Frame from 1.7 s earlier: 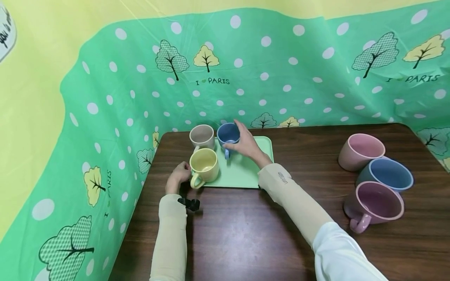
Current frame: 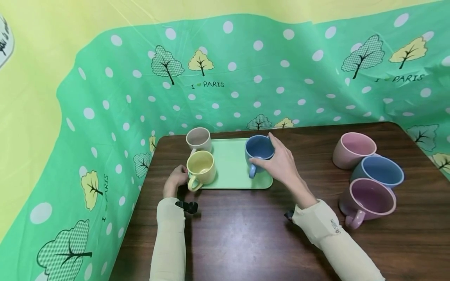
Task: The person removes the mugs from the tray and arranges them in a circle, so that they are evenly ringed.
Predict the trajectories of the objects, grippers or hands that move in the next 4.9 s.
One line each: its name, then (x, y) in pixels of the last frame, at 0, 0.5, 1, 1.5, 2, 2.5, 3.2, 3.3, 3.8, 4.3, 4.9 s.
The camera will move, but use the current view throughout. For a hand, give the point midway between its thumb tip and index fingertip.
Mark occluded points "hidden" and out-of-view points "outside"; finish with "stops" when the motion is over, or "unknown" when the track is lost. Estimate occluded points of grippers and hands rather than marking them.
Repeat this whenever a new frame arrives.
small blue mug: (259, 152) (273, 161) (285, 170) (297, 177) (307, 180) (317, 182) (322, 184) (323, 184) (325, 186) stops
right hand: (268, 145) (282, 154) (295, 163) (308, 169) (318, 174) (327, 174) (332, 180) (332, 180) (335, 182) (336, 184) (335, 178)

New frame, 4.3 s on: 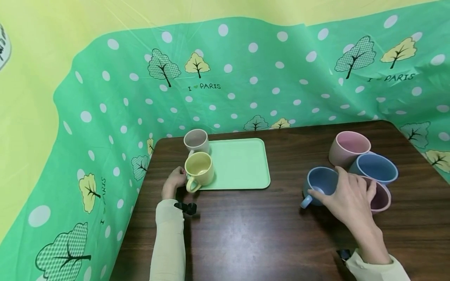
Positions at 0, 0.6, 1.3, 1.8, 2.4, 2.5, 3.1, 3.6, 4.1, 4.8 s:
yellow mug: (199, 168) (199, 168) (199, 168) (199, 168) (199, 168) (199, 168) (199, 168) (199, 168) (199, 168) (214, 165)
right hand: (331, 181) (330, 176) (302, 163) (268, 158) (234, 156) (230, 157) (212, 161) (205, 163) (205, 163) (220, 161)

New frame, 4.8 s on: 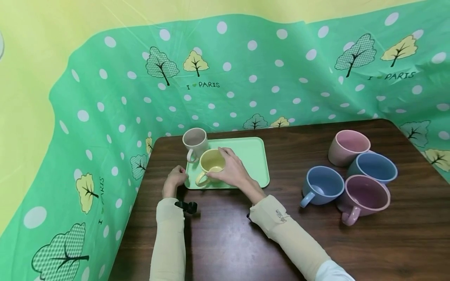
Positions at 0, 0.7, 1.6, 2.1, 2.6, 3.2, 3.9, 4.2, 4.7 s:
yellow mug: (213, 164) (235, 158) (265, 156) (280, 157) (287, 160) (294, 161) (297, 162) stops
right hand: (219, 160) (241, 151) (273, 149) (288, 151) (296, 153) (303, 156) (307, 159) (306, 158) (294, 148)

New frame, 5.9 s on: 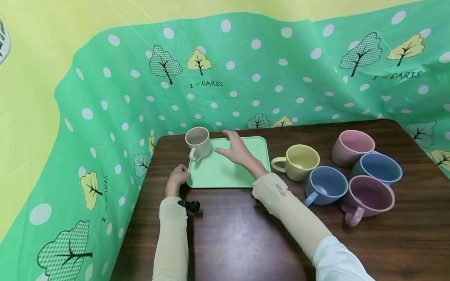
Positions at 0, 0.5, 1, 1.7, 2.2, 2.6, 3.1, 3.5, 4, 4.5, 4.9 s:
gray mug: (198, 141) (198, 141) (198, 141) (198, 142) (199, 143) (200, 144) (202, 146) (203, 147) (204, 148) (208, 152) (214, 142)
right hand: (226, 139) (219, 138) (215, 137) (210, 139) (210, 137) (210, 139) (210, 141) (210, 142) (210, 142) (214, 146) (220, 136)

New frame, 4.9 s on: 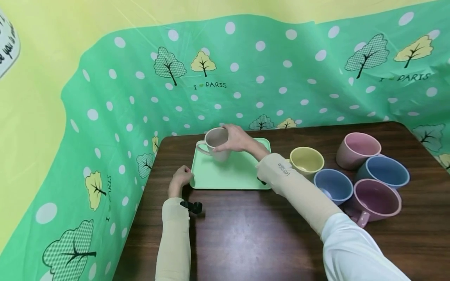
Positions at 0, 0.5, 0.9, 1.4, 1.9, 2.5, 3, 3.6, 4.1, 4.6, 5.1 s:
gray mug: (217, 144) (231, 135) (246, 129) (268, 128) (289, 130) (306, 137) (309, 138) (314, 140) (317, 141) stops
right hand: (224, 137) (238, 129) (252, 124) (275, 121) (298, 123) (315, 134) (319, 135) (322, 135) (326, 138) (329, 140) (330, 141)

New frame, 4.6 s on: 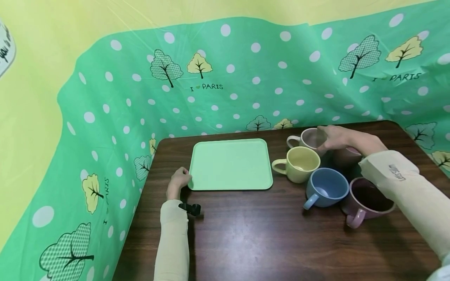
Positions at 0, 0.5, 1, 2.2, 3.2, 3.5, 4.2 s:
right hand: (324, 140) (325, 140) (325, 141) (362, 150) (355, 146) (354, 146) (352, 147)

